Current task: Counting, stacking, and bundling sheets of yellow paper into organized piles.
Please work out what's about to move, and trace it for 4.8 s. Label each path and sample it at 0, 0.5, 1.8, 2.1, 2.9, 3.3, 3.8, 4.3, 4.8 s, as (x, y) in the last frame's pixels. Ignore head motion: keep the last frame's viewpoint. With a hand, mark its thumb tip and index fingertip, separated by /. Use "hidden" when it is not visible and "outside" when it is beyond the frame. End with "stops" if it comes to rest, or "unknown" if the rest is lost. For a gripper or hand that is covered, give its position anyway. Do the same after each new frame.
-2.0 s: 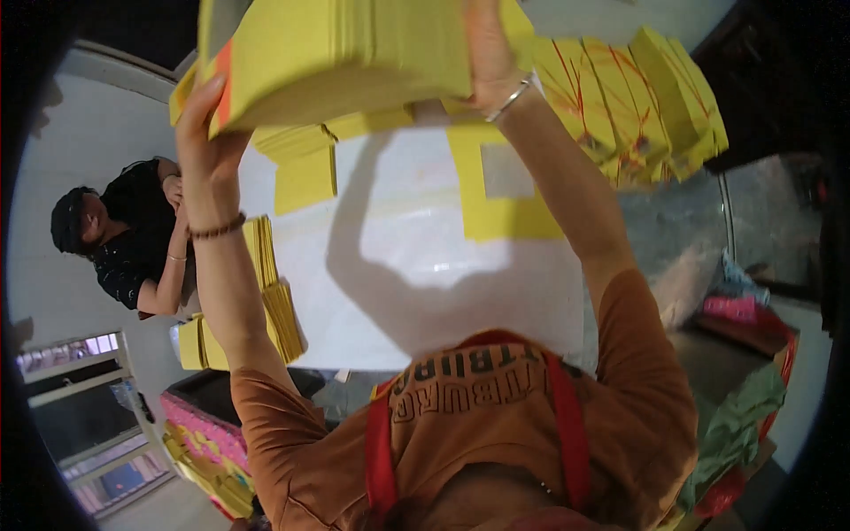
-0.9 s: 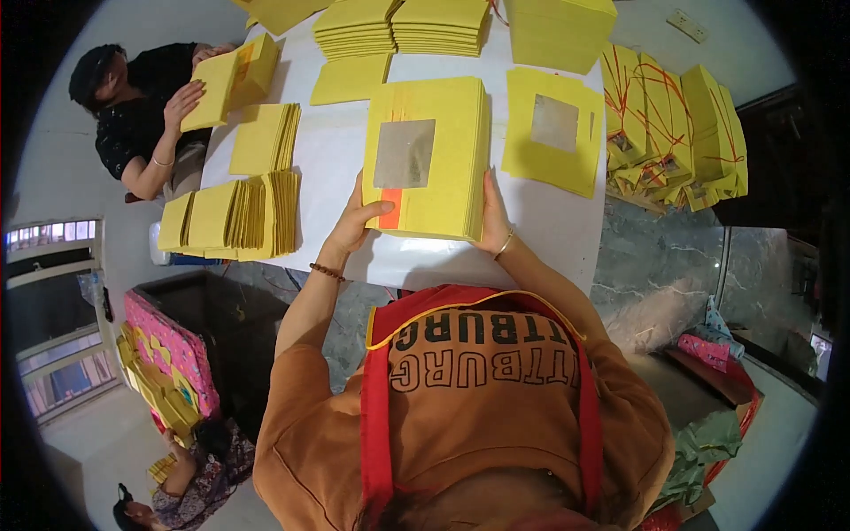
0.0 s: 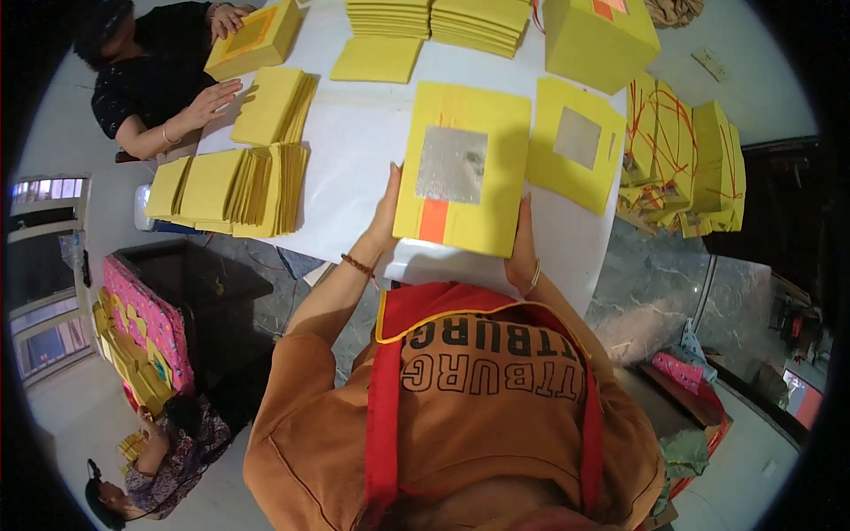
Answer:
thick stack of yellow paper with silver foil and orange stripe: (464, 167) (466, 184) (541, 220) stops
thin bunch of yellow sheets with silver foil square: (576, 141) (576, 141) (613, 183) (610, 184) (607, 173) (604, 180) (598, 183) (587, 178) (631, 163)
left hand: (393, 167)/(421, 163) (379, 173)/(410, 174) (618, 140)/(630, 85) (589, 143)/(595, 132) (598, 143)/(601, 83) (592, 152)/(623, 143) (583, 161)/(604, 150) (571, 154)/(589, 148) (606, 151)/(615, 134)
right hand: (529, 195)/(498, 183) (524, 210)/(504, 202) (629, 199)/(633, 177) (637, 229)/(648, 196) (628, 208)/(643, 198) (630, 211)/(649, 200) (625, 208)/(648, 197) (613, 200)/(629, 184) (648, 206)/(641, 182)

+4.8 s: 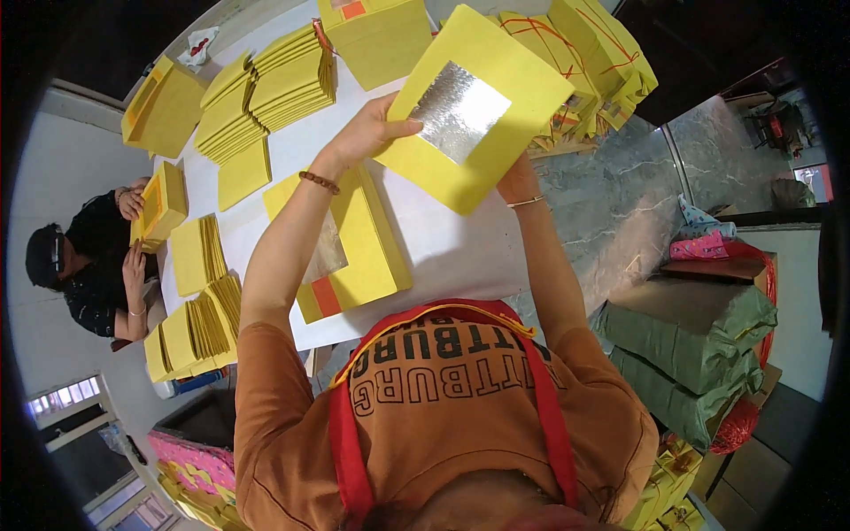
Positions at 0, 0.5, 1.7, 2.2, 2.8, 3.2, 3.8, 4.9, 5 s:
thin bunch of yellow sheets with silver foil square: (467, 112) (463, 114) (510, 123) (462, 130) (468, 169) (461, 166) (507, 155) (468, 147) (467, 146)
left hand: (422, 123)/(428, 101) (419, 127)/(421, 106) (428, 190)/(457, 156) (440, 162)/(434, 108) (428, 173)/(432, 149) (415, 156)/(419, 127) (442, 180)/(463, 166) (478, 207)/(458, 155) (479, 210)/(460, 156)
right hand: (516, 133)/(499, 117) (500, 126)/(493, 108) (515, 106)/(483, 93) (497, 145)/(492, 124) (495, 178)/(494, 164) (496, 170)/(489, 163) (529, 156)/(493, 140) (506, 152)/(467, 143) (508, 155)/(467, 145)

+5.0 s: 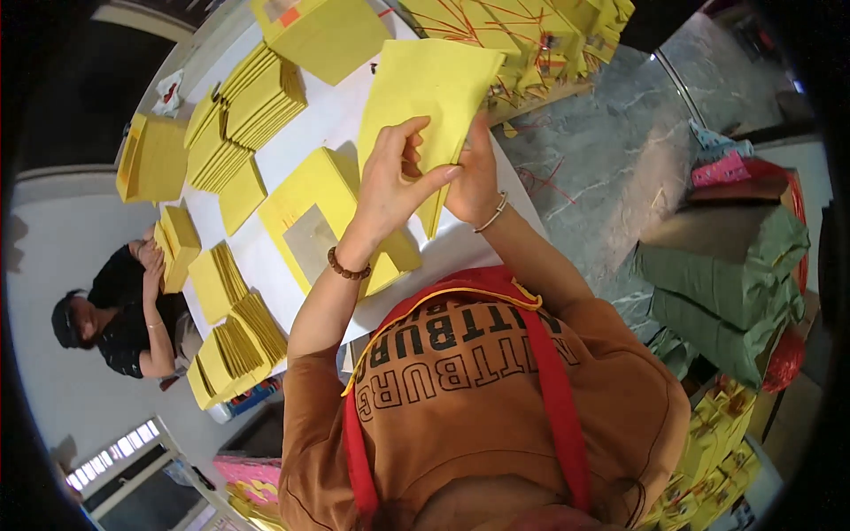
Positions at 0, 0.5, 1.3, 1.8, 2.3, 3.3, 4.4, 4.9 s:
thin bunch of yellow sheets with silver foil square: (425, 113) (427, 118) (416, 109) (403, 111) (392, 117) stops
left hand: (456, 174)/(424, 125) (446, 179)/(422, 125) (434, 155)/(398, 115) (397, 153)/(396, 133) (416, 145)/(413, 137) (425, 147)/(420, 131) (417, 147)/(411, 141) (430, 149)/(421, 127)
right hand: (468, 110)/(424, 112) (462, 128)/(422, 119) (440, 132)/(402, 125) (440, 132)/(401, 123) (439, 129)/(393, 127) (447, 125)/(400, 122) (451, 126)/(404, 120) (448, 129)/(408, 120)

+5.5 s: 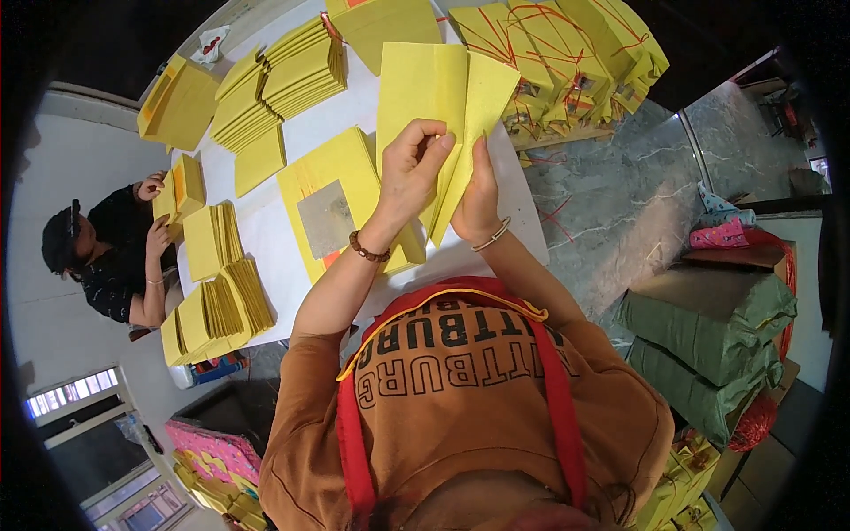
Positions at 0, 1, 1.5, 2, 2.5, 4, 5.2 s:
thin bunch of yellow sheets with silver foil square: (445, 117) (448, 114) (441, 115) (439, 116) (439, 115) (423, 120) (451, 111)
left hand: (451, 140)/(448, 137) (476, 161)/(445, 122) (440, 141)/(442, 131) (431, 132)/(436, 123) (463, 151)/(450, 126) (437, 139)/(435, 121) (406, 85)/(395, 72)
right hand: (482, 137)/(446, 121) (481, 141)/(446, 119) (477, 140)/(442, 121) (475, 140)/(441, 120) (477, 141)/(448, 121) (457, 142)/(449, 112) (488, 121)/(482, 107)

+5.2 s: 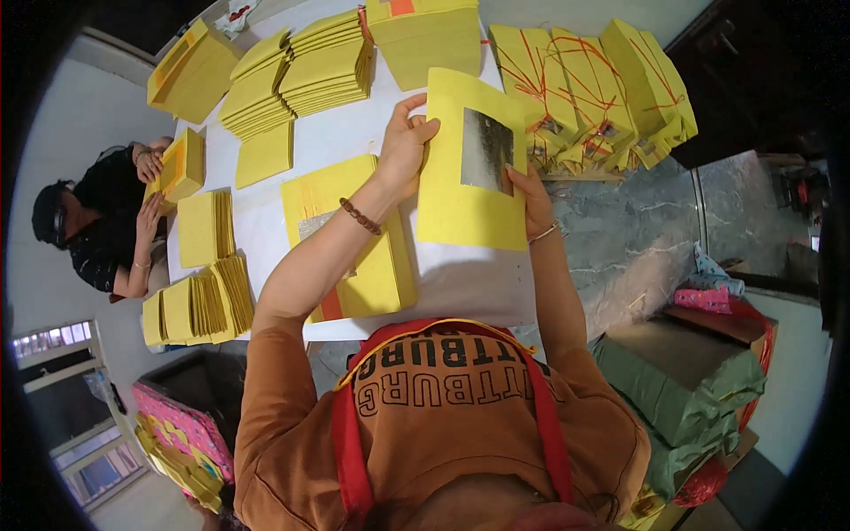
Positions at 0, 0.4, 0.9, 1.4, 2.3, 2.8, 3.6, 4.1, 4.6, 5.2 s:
thick stack of yellow paper with silver foil and orange stripe: (340, 236) (340, 236) (340, 236) (350, 237) (323, 267) stops
thin bunch of yellow sheets with silver foil square: (475, 157) (478, 143) stops
left hand: (436, 121)/(426, 100) (302, 162)/(300, 143) (266, 254)/(280, 234) (309, 243)/(330, 223) (335, 306)/(335, 291) (326, 279)/(328, 274) (335, 308)/(339, 286) (330, 308)/(334, 288) (331, 312)/(331, 292) (322, 296)/(323, 288)
right hand: (509, 170)/(506, 151) (494, 142)/(496, 122) (478, 128)/(498, 104) (427, 215)/(415, 198) (385, 293)/(379, 274) (396, 289)/(383, 266) (392, 258)/(389, 241) stops

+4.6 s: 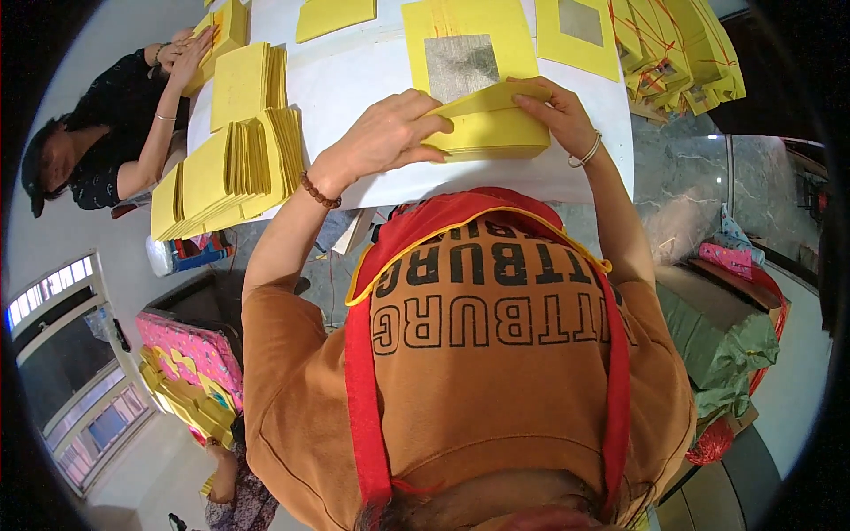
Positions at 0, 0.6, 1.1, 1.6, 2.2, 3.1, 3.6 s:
left hand: (442, 150)/(445, 125) (432, 129)/(429, 124) (424, 108)/(422, 105) (436, 161)/(450, 125) (419, 106)/(421, 95) (418, 95)/(419, 76) (430, 79)/(410, 82)
right hand: (519, 99)/(508, 88) (518, 98)/(509, 86) (526, 111)/(514, 88) (521, 106)/(508, 90) (519, 113)/(506, 95) (488, 90)/(484, 79) (488, 88)/(479, 79)

